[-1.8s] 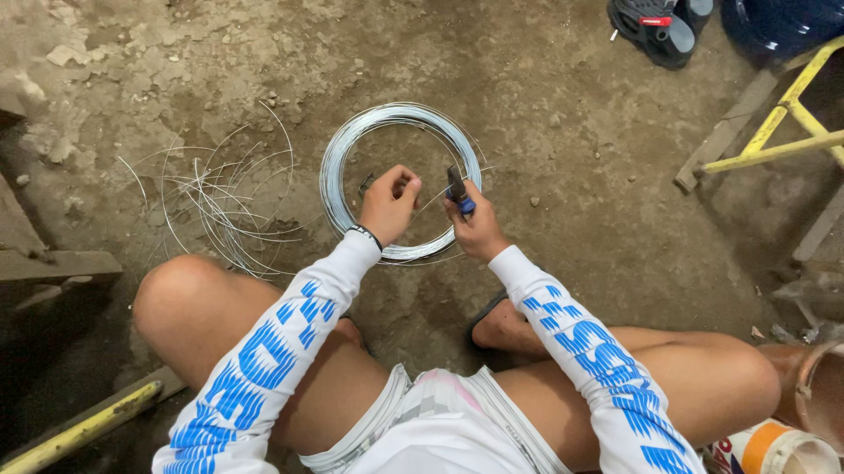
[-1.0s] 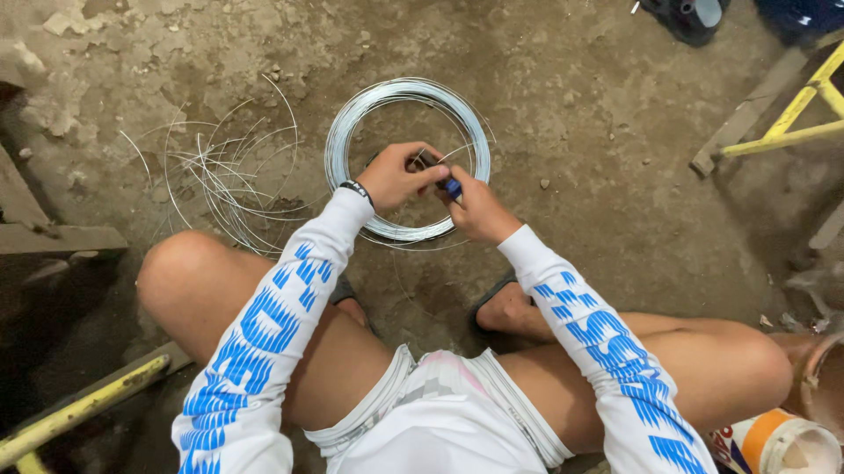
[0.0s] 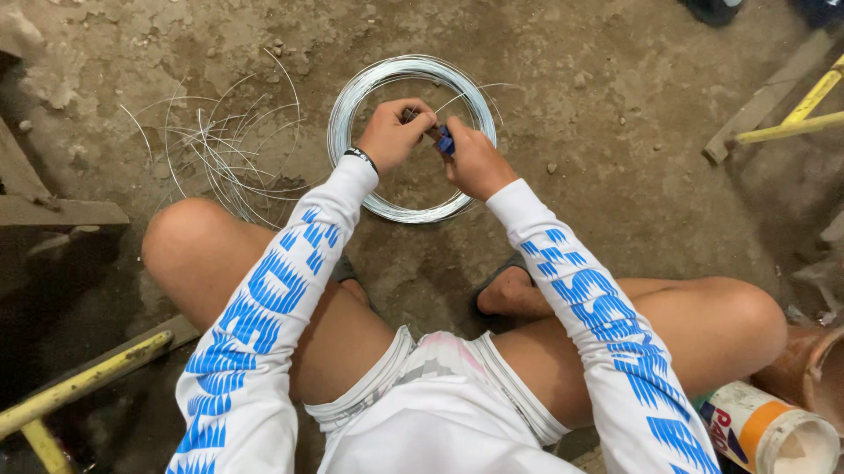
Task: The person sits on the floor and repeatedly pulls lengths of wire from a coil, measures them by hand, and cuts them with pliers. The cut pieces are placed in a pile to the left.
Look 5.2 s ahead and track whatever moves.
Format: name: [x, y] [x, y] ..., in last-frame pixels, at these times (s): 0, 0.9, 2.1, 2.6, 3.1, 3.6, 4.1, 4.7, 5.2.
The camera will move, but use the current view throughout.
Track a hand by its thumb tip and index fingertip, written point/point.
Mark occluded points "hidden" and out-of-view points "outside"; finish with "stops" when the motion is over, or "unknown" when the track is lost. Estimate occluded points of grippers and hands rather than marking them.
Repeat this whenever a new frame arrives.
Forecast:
blue-handled pliers: [439, 134] [442, 142] hidden [450, 259] stops
cut wire piece: [459, 96] [452, 103] [427, 83] [422, 86] [422, 78] [368, 71] [382, 90] [375, 99] [394, 103]
cut wire piece: hidden hidden [404, 77] [397, 73] [398, 65] [424, 45] [401, 42] [387, 81] [405, 83]
left hand: [431, 117]/[432, 125] [430, 123]/[431, 127] [405, 108]/[401, 113] [406, 107]/[402, 108] [403, 103]/[399, 107] [361, 78]/[364, 85] [373, 69]/[383, 65] [359, 63]/[371, 59] [385, 76]/[395, 73]
right hand: [447, 154]/[451, 135] [452, 157]/[454, 141] [437, 254]/[437, 236] [384, 120]/[395, 125] [391, 124]/[399, 130] [424, 155]/[430, 159] [407, 153]/[412, 148] [407, 170]/[411, 162] [411, 140]/[410, 127]

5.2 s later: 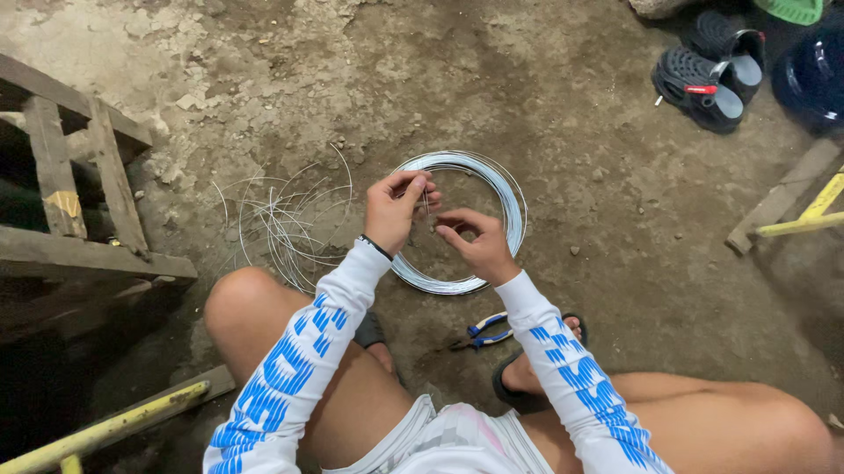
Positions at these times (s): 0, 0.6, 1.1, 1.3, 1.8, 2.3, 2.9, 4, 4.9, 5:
cut wire piece: [426, 200] [430, 203] [433, 203] [435, 203] [462, 208] [461, 210] [466, 219] [437, 204] [431, 196] [428, 192]
cut wire piece: [427, 200] [431, 203] [434, 202] [436, 202] [465, 206] [465, 208] [469, 216] [435, 199] [422, 193] [419, 189]
left hand: [419, 180]/[428, 176] [423, 182]/[431, 178] [429, 188]/[438, 182] [432, 190]/[439, 185] [455, 215]/[462, 211] [455, 216]/[462, 215] [459, 227]/[465, 225] [456, 232]/[460, 230] [420, 192]/[425, 192] [413, 186]/[418, 187]
right hand: [440, 230]/[440, 218] [436, 235]/[438, 232] [440, 233]/[441, 231] [440, 233]/[440, 230] [470, 206]/[468, 195] [466, 211]/[463, 200] [471, 217]/[471, 213] [468, 222]/[469, 225] [475, 228]/[475, 231] [477, 230]/[478, 233]

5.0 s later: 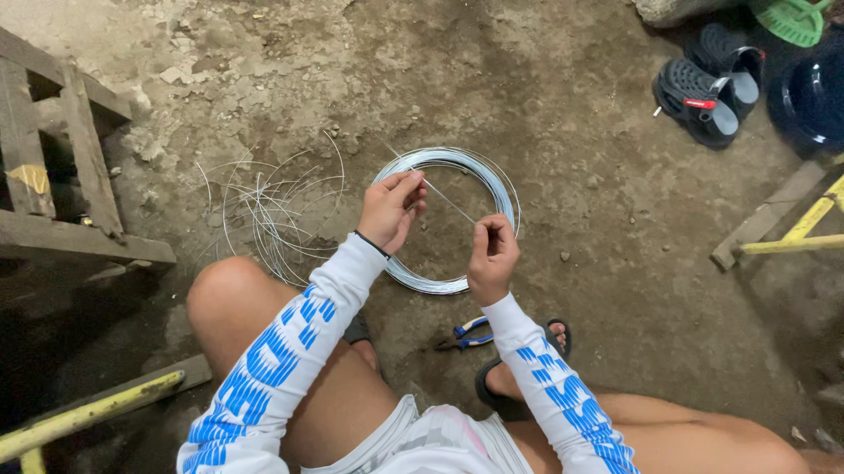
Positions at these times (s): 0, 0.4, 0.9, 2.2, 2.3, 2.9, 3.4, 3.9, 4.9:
cut wire piece: [430, 184] [406, 157] [436, 151] [453, 177] [453, 177] [436, 193] [430, 192] [459, 209] [415, 197]
cut wire piece: [431, 186] [407, 157] [438, 151] [454, 177] [455, 177] [437, 193] [432, 192] [462, 209] [417, 196]
left hand: [414, 177]/[420, 179] [419, 180]/[424, 180] [454, 213]/[454, 214] [454, 213]/[454, 213] [455, 214]/[454, 213] [432, 183]/[433, 183] [425, 176]/[426, 176] [454, 215]/[452, 214] [409, 203]/[407, 203]
right hand: [478, 228]/[478, 231] [476, 224]/[477, 212] [458, 223]/[462, 216] [458, 224]/[460, 216] [458, 224]/[460, 219] [449, 237]/[453, 235] [443, 240]/[448, 238] [470, 211]/[469, 205] [422, 192]/[424, 194]

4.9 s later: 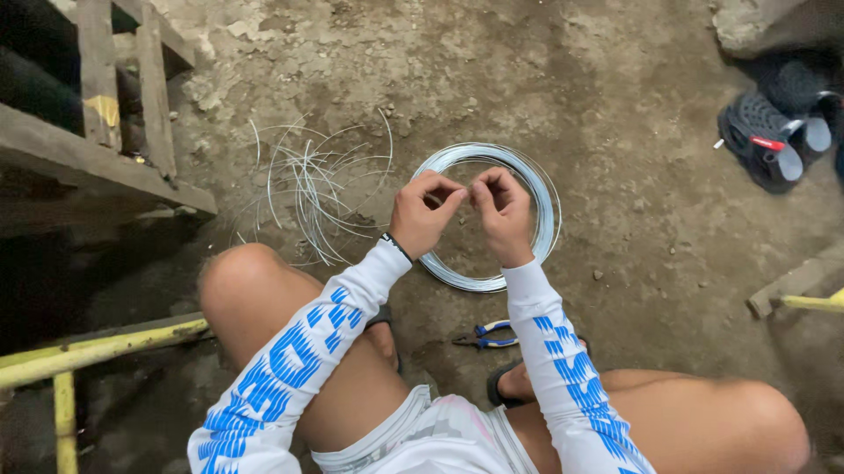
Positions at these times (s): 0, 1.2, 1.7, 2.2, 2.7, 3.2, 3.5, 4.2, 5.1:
cut wire piece: [468, 188] [380, 151] [409, 165] [417, 168] [420, 171] [420, 172] [414, 171] [411, 151] [404, 160]
coil of silver wire: [483, 217] [483, 217] [491, 219] [493, 221] [490, 224] [491, 226] [487, 222] [485, 208] [516, 171]
left hand: [462, 193]/[459, 193] [364, 147]/[360, 144] [397, 154]/[395, 151] [409, 154]/[407, 152] [411, 155]/[408, 153] [411, 158]/[409, 156] [408, 156]/[405, 154] [403, 141]/[402, 134] [398, 156]/[395, 151]
right hand: [476, 184]/[477, 187] [485, 259]/[488, 249] [526, 252]/[538, 255] [540, 247]/[542, 251] [540, 251]/[552, 249] [548, 259]/[554, 260] [549, 250]/[562, 244] [536, 186]/[544, 172] [611, 153]/[614, 156]

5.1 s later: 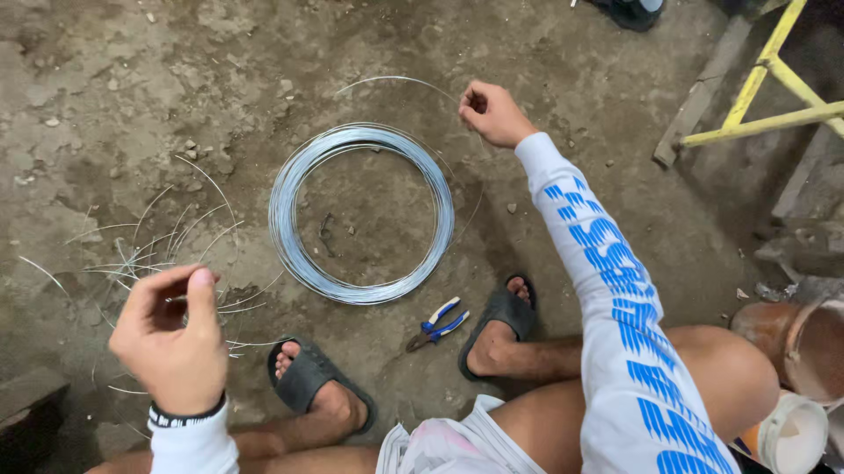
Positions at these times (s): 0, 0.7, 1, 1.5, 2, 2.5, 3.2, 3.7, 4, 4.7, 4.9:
cut wire piece: [215, 274] [294, 229] [296, 238] [313, 242] [321, 230] [294, 213] [241, 219] [240, 219] [269, 228] stops
coil of silver wire: [361, 213] [403, 264] [389, 269] [367, 276] [360, 269] [356, 266] [351, 274] stops
left hand: [203, 276]/[197, 270] [291, 229]/[287, 225] [293, 236]/[291, 234] [300, 241]/[302, 236] [287, 228]/[293, 225] [248, 213]/[256, 209] [201, 225]/[206, 220] [208, 226]/[205, 218] [257, 230]/[243, 214] [246, 232]/[232, 218] [247, 233]/[231, 220]
right hand: [461, 109]/[466, 110] [716, 84]/[701, 118] unknown

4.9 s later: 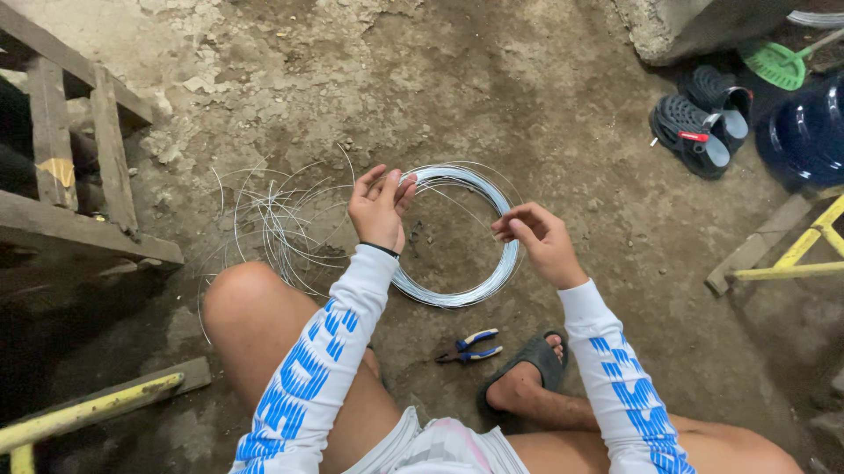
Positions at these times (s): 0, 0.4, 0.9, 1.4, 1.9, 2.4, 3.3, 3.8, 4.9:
cut wire piece: [402, 178] [409, 175] [451, 183] [492, 232] [486, 223] [487, 225] [500, 230] [505, 248] [502, 238]
left hand: [393, 174]/[383, 166] [387, 173]/[376, 166] [408, 185]/[400, 176] [464, 262]/[470, 258] [471, 252]/[476, 247] [474, 253]/[479, 250] [489, 264]/[494, 262] [500, 267]/[502, 264] [501, 247]/[499, 242]
right hand: [514, 221]/[505, 215] [498, 216]/[491, 199] [500, 200]/[499, 194] [522, 211]/[518, 200] [487, 277]/[487, 243] [482, 277]/[484, 240] [495, 284]/[501, 251] [506, 289]/[504, 282] [486, 292]/[485, 296]

